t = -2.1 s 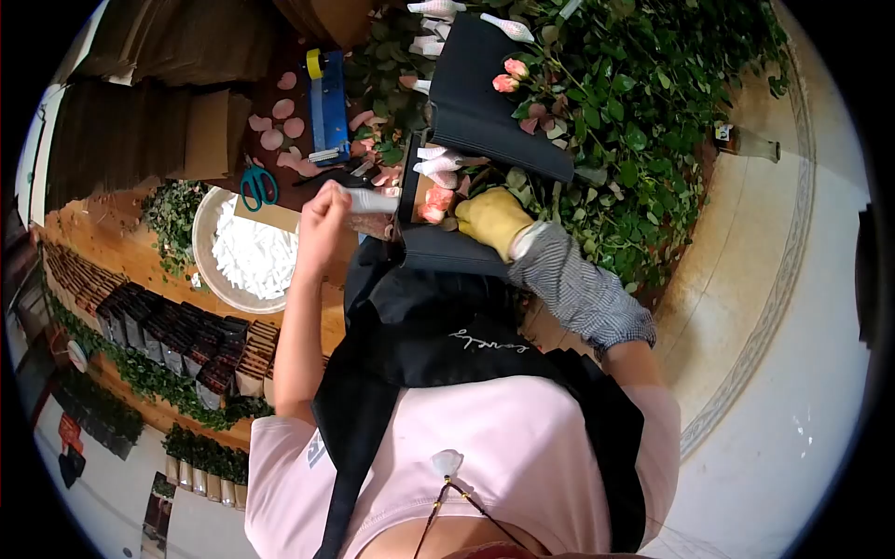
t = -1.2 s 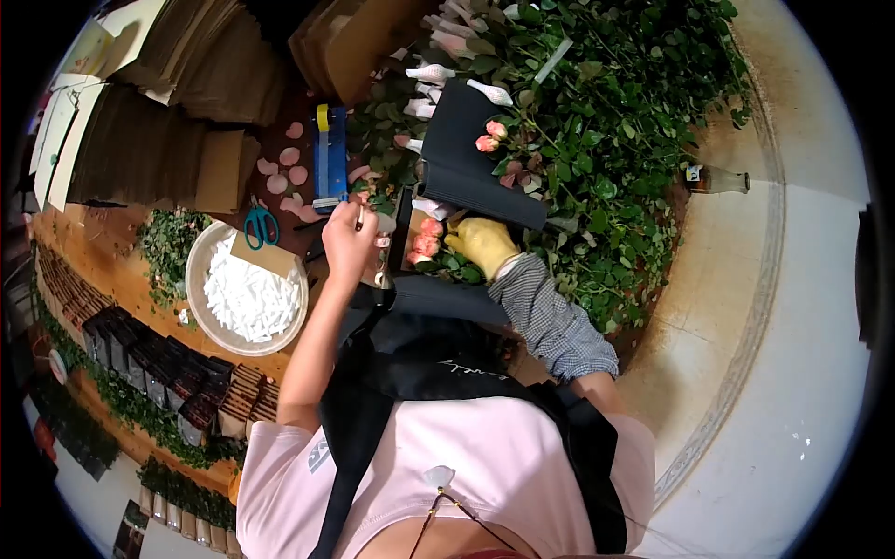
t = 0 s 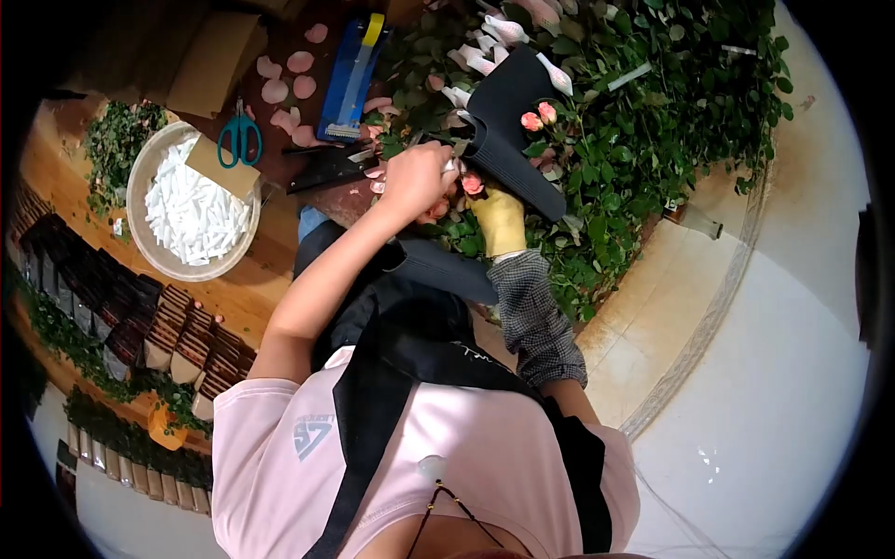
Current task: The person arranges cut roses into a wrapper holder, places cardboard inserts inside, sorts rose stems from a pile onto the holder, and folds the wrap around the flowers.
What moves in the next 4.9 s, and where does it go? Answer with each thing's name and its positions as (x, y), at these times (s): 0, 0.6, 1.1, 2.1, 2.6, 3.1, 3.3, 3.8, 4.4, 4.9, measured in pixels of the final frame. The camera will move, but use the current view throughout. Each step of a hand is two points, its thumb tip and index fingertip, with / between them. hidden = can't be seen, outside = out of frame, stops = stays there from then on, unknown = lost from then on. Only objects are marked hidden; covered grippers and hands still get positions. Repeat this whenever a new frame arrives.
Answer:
white mesh bud sleeve: (450, 166) (235, 234) hidden hidden hidden hidden hidden hidden hidden hidden
pink rose with leafy stem: (438, 208) (438, 208) (445, 192) (448, 195) (470, 213) (459, 206) stops
leafy rose stem: hidden hidden hidden hidden hidden hidden hidden hidden (696, 136) (668, 345)
left hand: (455, 164)/(439, 158) (249, 223)/(237, 214) (430, 195)/(424, 174) (452, 203)/(448, 182) (471, 234)/(486, 201) (462, 216)/(468, 196) (463, 209)/(469, 191) (283, 239)/(274, 227) (272, 248)/(265, 237) (431, 148)/(431, 131)
right hand: (468, 188)/(479, 169) (472, 214)/(475, 198) (454, 205)/(465, 195) (456, 208)/(464, 198) (464, 224)/(470, 206) (466, 215)/(467, 208) (466, 211)/(469, 210) (584, 239)/(583, 198) (698, 165)/(702, 156) (645, 357)/(649, 356)

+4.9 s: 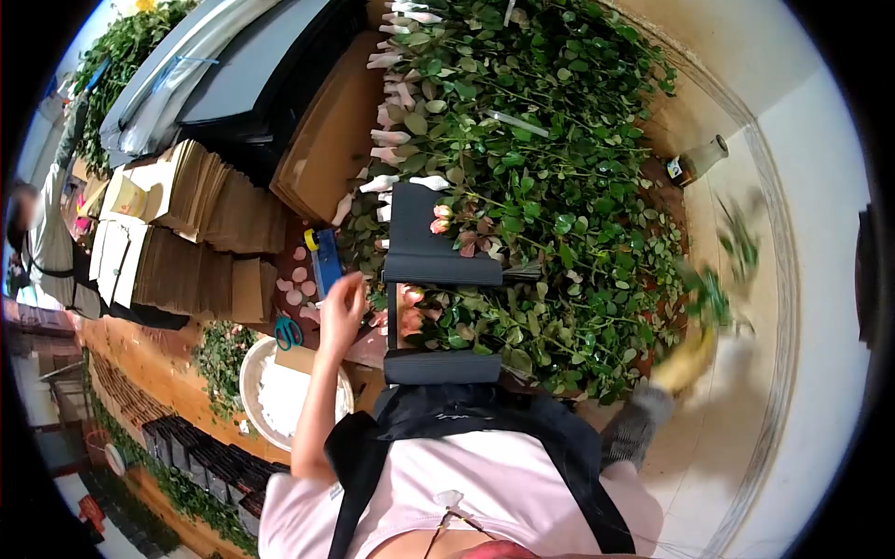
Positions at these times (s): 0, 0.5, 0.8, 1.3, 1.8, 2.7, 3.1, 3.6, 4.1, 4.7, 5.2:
black corrugated wrapping sheet: (442, 369) (442, 369) (442, 369) (442, 369) (442, 369) (442, 369) (442, 369) (459, 373) (457, 365) (459, 360) (463, 358)
rose stem with netted bud: hidden hidden hidden (520, 59) (560, 227) (540, 211) (540, 211) hidden hidden hidden hidden
rose stem with netted bud: hidden hidden hidden hidden hidden hidden (517, 147) (506, 173) (501, 245) (526, 231) hidden
rose stem with netted bud: hidden hidden hidden hidden hidden hidden hidden hidden hidden (538, 184) (508, 222)
left hand: (361, 287)/(358, 278) (359, 202)/(349, 197) (354, 199)/(349, 194) (365, 446)/(362, 447) (361, 417)/(358, 424) (616, 408)/(620, 405) (489, 312)/(511, 292) (440, 367)/(437, 351) stops
right hand: (699, 327)/(708, 322) (670, 386)/(683, 386) (617, 162)/(625, 143) (524, 72)/(514, 58) (593, 257)/(586, 238) (550, 212)/(548, 185) (523, 155)/(520, 149) (569, 184)/(559, 161) (547, 241)/(534, 230) (546, 193)/(539, 178) (564, 205)/(565, 190)

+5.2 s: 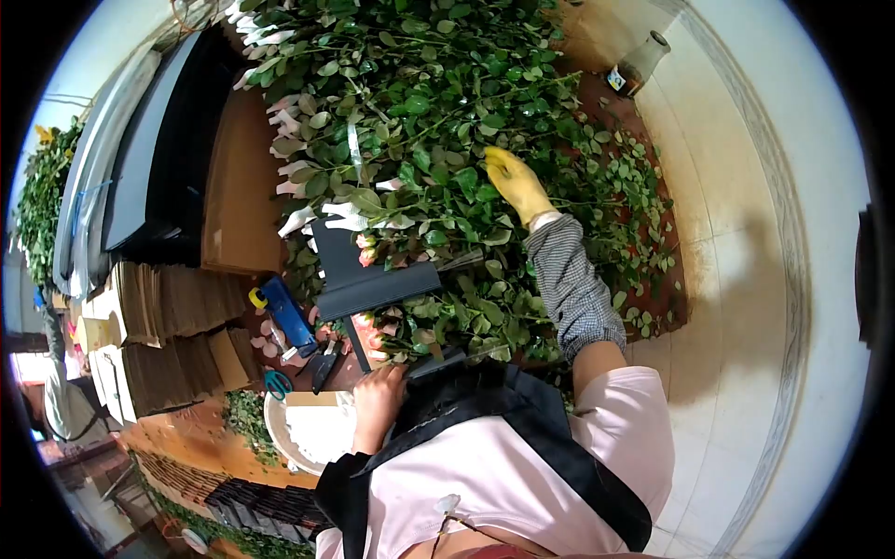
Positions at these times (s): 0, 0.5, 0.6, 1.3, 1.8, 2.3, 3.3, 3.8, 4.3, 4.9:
black corrugated wrapping sheet: (431, 366) (428, 367) (428, 368) (429, 367) (430, 368) (427, 370) (397, 387) stops
rose stem with netted bud: hidden (370, 134) (399, 155) (429, 195) (429, 195) (429, 195) hidden hidden hidden hidden
long-stemmed pink rose: hidden hidden hidden hidden (429, 133) (384, 85) (401, 311) (356, 349) (352, 341) (352, 351)
white mesh bud sleeve: hidden hidden hidden hidden hidden (263, 122) (331, 313) (317, 369) (251, 427) hidden
left hand: (403, 381)/(401, 369) (402, 381)/(402, 373) (402, 381)/(401, 373) (403, 382)/(401, 372) (403, 380)/(400, 372) (400, 381)/(399, 374) (314, 338)/(303, 312) (320, 373)/(306, 356) (249, 425)/(248, 429) (333, 366)/(313, 354)
right hand: (488, 169)/(485, 152) (407, 130)/(385, 123) (454, 149)/(422, 132) (473, 138)/(466, 121) (509, 139)/(505, 120) (543, 56)/(541, 44) (589, 278)/(585, 245) (353, 343)/(330, 330) (365, 347)/(359, 342) (391, 357)/(357, 324)

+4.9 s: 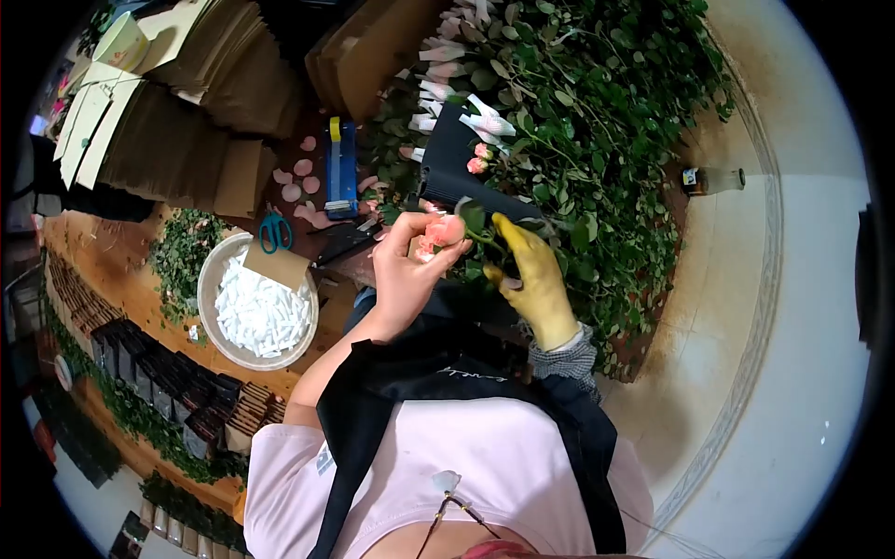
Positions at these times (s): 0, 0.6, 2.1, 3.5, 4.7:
long-stemmed pink rose: (478, 239) (489, 251) (470, 242) (449, 225) (441, 228)
left hand: (457, 243)/(442, 218) (431, 248)/(424, 223) (457, 266)/(449, 257) (426, 265)/(423, 262) (404, 243)/(407, 235)
right hand: (497, 266)/(497, 217) (525, 280)/(517, 256) (466, 248)/(480, 258) (447, 253)/(455, 237) (442, 253)/(447, 238)

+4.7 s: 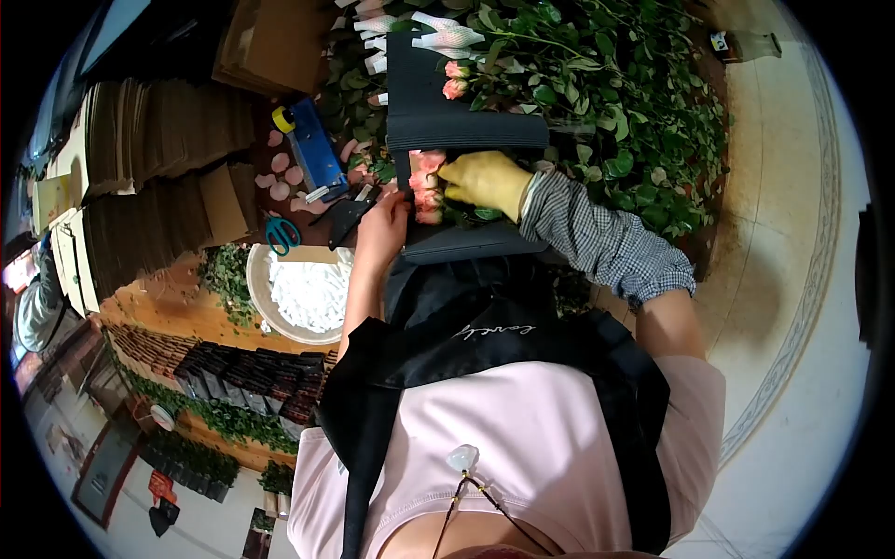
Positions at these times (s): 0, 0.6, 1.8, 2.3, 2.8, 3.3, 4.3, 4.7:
black corrugated wrapping sheet: (473, 240) (473, 240) (473, 240) (473, 240) (473, 240) (473, 240) (495, 223) (463, 223)
long-stemmed pink rose: (439, 170) (438, 165) (428, 162) (421, 158) hidden hidden hidden hidden
left hand: (401, 204)/(404, 192) (464, 212)/(447, 205) (470, 202)/(453, 195) (464, 203)/(450, 193) (456, 190)/(444, 178) (447, 192)/(432, 174) (454, 191)/(448, 173) (211, 234)/(204, 231)
right hand: (449, 198)/(451, 179) (449, 186)/(450, 183) (460, 179)/(446, 162) (443, 164)/(434, 153) (500, 128)/(497, 84) (553, 124)/(567, 83) (461, 171)/(442, 149) (462, 205)/(442, 161)

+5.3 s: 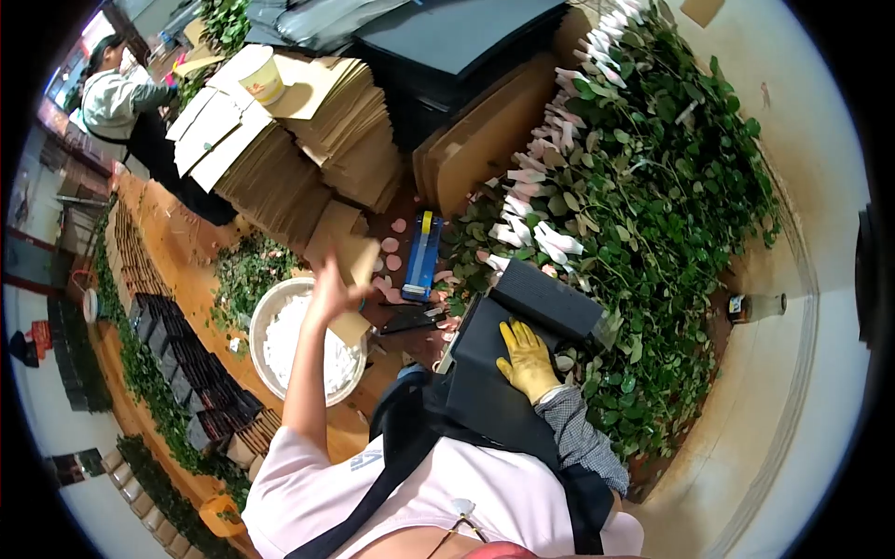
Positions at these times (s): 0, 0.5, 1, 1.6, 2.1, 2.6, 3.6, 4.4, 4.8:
black corrugated wrapping sheet: (489, 375) (488, 400) (476, 398) (494, 381) (513, 366) stops
brown cardboard insert: (358, 261) (499, 336) (494, 334) (500, 324) stops
rose stem with netted bud: hidden hidden hidden hidden (618, 237) (634, 285) (611, 314) (602, 328) (613, 312)
left hand: (367, 289)/(330, 242) (499, 327)/(481, 326) (500, 407)/(508, 412) (495, 359)/(480, 357) (497, 359)/(488, 352) (498, 362)/(492, 352) (496, 362)/(491, 350) (497, 357)/(493, 348) (500, 355)/(494, 349)
right hand: (500, 360)/(507, 323) (518, 352)/(523, 336) (485, 370)/(502, 319) (497, 349)/(497, 324) (645, 258)/(648, 254) (654, 347)/(653, 328) (596, 315)/(594, 298) (596, 340)/(598, 319) (660, 314)/(671, 299)

